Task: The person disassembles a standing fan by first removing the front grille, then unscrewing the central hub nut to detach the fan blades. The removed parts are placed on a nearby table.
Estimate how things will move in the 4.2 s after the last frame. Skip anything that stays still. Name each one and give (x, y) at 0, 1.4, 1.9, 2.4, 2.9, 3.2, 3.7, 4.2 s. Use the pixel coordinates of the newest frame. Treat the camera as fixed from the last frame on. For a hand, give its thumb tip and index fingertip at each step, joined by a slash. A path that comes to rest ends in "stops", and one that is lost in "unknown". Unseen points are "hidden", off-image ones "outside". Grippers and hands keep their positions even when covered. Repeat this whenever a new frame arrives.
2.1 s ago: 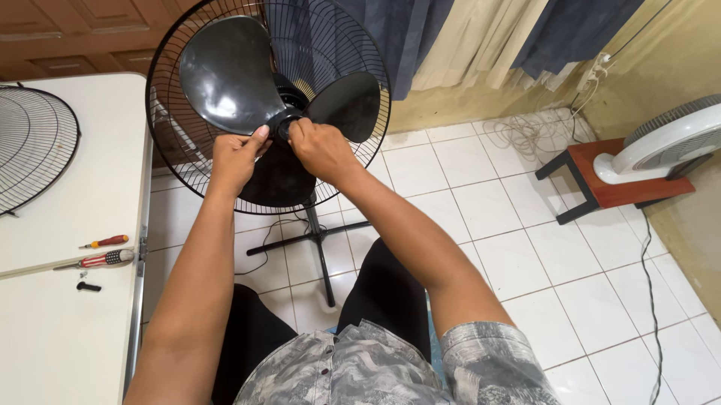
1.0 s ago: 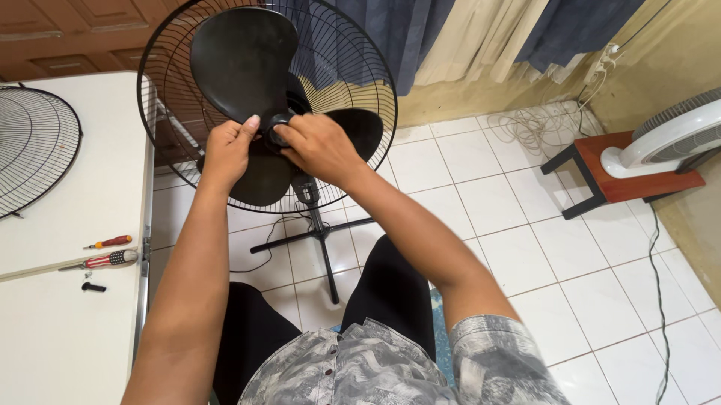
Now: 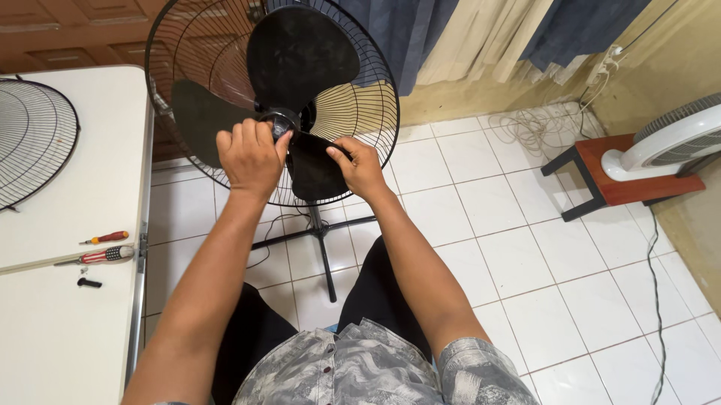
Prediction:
clear plastic hub nut: (277, 127) (295, 127) stops
black three-blade fan propeller: (278, 119) (293, 120) (295, 118) (293, 113) stops
left hand: (290, 132)/(268, 127) (278, 139)/(266, 118) (282, 123)/(268, 139) (283, 120)/(276, 127) (276, 118)/(269, 138) stops
right hand: (328, 149)/(331, 150) (350, 132)/(350, 120) (291, 140)/(295, 121) (290, 129)/(299, 119) (288, 132)/(298, 116) (293, 133)/(295, 119) (287, 118)/(302, 129) (293, 139)/(294, 117)

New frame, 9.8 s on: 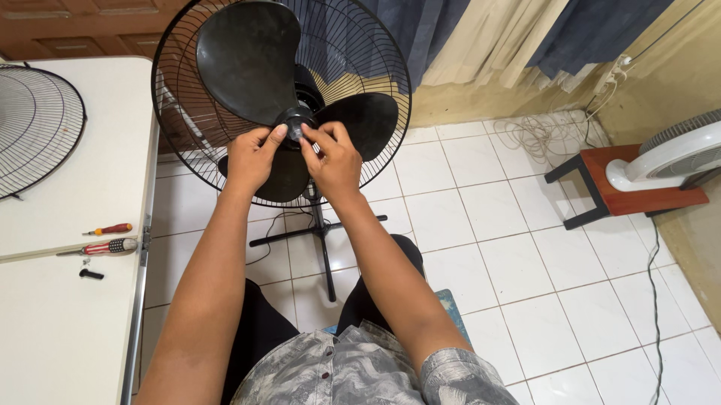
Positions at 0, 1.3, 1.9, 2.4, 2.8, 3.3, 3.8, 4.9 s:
right hand: (300, 141)/(304, 129) (301, 141)/(308, 133) (298, 142)/(301, 129) (303, 142)/(303, 131) (303, 145)/(312, 145) (298, 142)/(308, 138) stops

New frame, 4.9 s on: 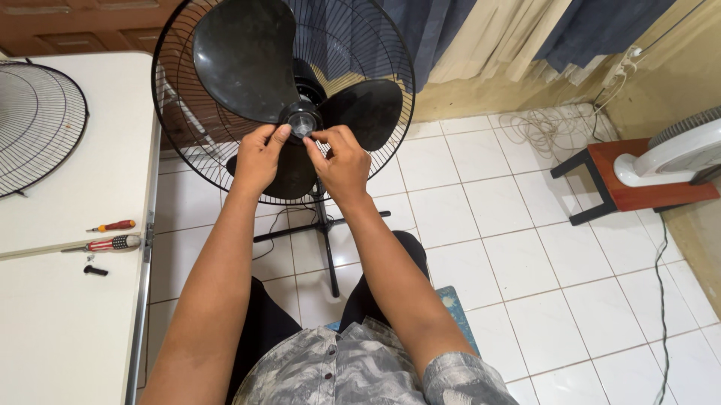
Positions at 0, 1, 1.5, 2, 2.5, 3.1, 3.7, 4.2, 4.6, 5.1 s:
left hand: (288, 127)/(287, 136) (289, 128)/(291, 137) (289, 128)/(288, 141) (288, 127)/(287, 142) (286, 126)/(286, 141) (287, 127)/(288, 140) (281, 119)/(283, 144) (283, 119)/(280, 148) (283, 119)/(285, 145) (282, 121)/(282, 150)
right hand: (304, 137)/(312, 133) (303, 138)/(313, 131) (306, 134)/(314, 130) (300, 131)/(312, 130) (295, 137)/(304, 122) (300, 140)/(304, 123) (302, 144)/(304, 119) (303, 136)/(312, 126) (299, 133)/(320, 134) (303, 143)/(307, 123)

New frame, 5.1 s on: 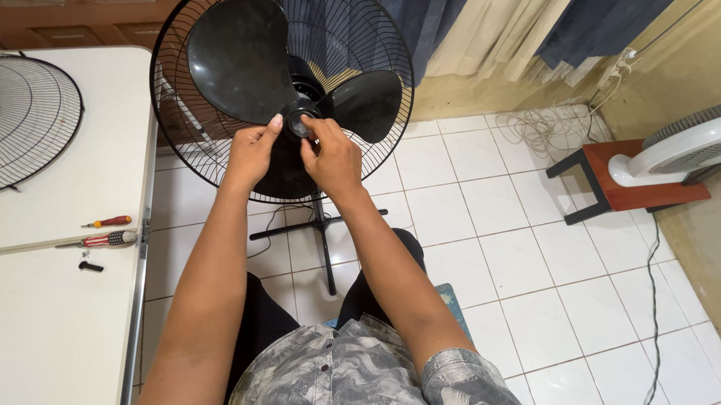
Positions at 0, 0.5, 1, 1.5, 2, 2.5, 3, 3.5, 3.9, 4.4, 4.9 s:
clear plastic hub nut: (302, 123) (302, 122) (303, 122) (303, 123) (302, 123) (300, 121) (302, 120) (304, 123) (305, 126) (333, 161) (324, 188)
left hand: (279, 119)/(279, 149) (282, 118)/(278, 148) (284, 119)/(282, 147) (282, 119)/(282, 148) (281, 117)/(283, 144) (280, 119)/(281, 143) (282, 117)/(282, 146) (281, 117)/(282, 143) (284, 114)/(275, 145) (280, 116)/(274, 128) (301, 187)/(295, 164)
right hand: (300, 141)/(304, 121) (300, 141)/(304, 119) (298, 137)/(307, 118) (299, 134)/(315, 122) (298, 136)/(309, 123) (298, 136)/(302, 119) (294, 126)/(313, 120) (299, 134)/(314, 123) (299, 134)/(317, 130) (344, 162)/(330, 164) (342, 183)/(316, 186)

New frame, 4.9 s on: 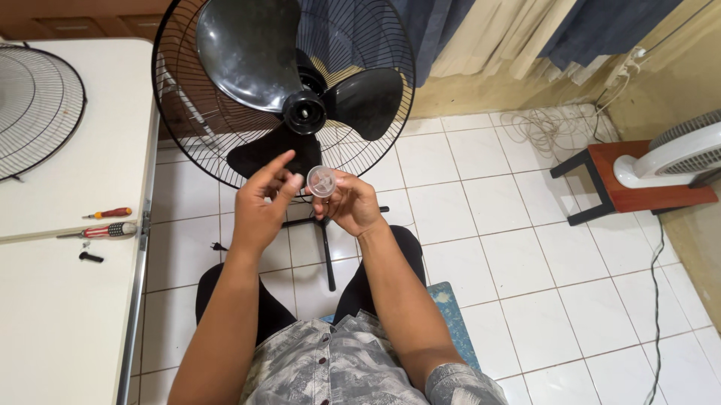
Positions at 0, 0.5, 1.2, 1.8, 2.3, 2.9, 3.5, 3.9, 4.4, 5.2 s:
clear plastic hub nut: (321, 181) (274, 194) (125, 272) (23, 399) outside outside outside outside outside hidden
left hand: (298, 180)/(293, 157) (263, 194)/(259, 192) (119, 279)/(122, 263) outside/(16, 401) outside outside outside (57, 375)/(30, 373) (143, 273)/(126, 260) (227, 150)/(202, 128)
right hand: (340, 177)/(314, 179) (291, 182)/(270, 192) (140, 279)/(135, 254) (39, 404)/(35, 381) outside outside outside/(27, 391) (75, 347)/(58, 325) (174, 251)/(169, 226) (378, 133)/(397, 110)

